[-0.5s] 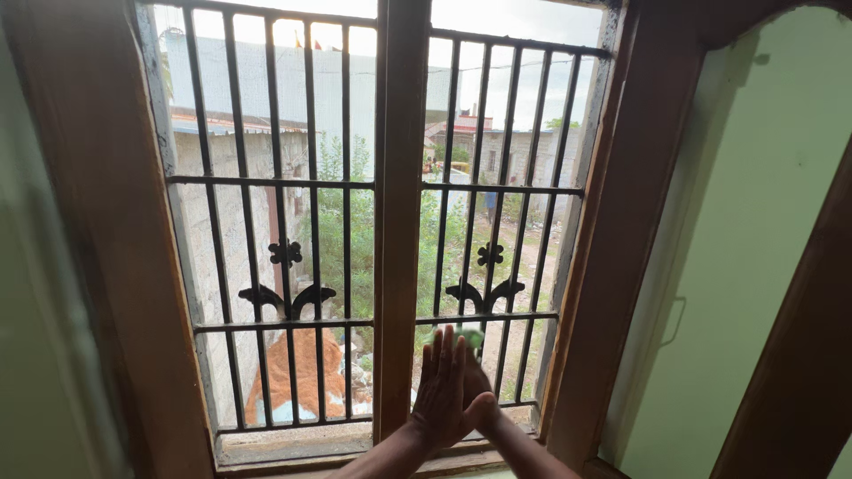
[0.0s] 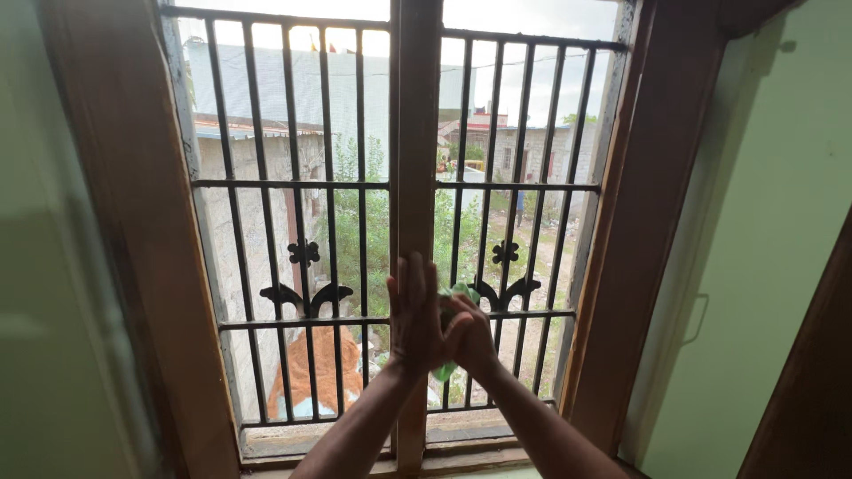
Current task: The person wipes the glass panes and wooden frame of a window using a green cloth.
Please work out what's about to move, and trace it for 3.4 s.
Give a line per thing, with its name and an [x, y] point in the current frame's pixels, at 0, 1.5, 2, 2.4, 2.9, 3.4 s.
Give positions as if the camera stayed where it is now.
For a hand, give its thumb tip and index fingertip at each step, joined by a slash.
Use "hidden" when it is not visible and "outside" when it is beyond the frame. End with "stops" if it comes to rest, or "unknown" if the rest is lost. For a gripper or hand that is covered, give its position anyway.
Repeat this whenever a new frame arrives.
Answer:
green cloth: [457, 306] [440, 268] [393, 318] [363, 323] [356, 282] [346, 314]
left hand: [467, 315]/[426, 265] [389, 280]/[361, 256] [384, 288]/[363, 262] [351, 345]/[309, 300] [341, 368]/[293, 302] [327, 380]/[301, 308]
right hand: [441, 315]/[432, 306] [446, 270]/[446, 249] [395, 326]/[385, 311] [377, 343]/[362, 323] [376, 283]/[367, 272] [351, 362]/[340, 321]

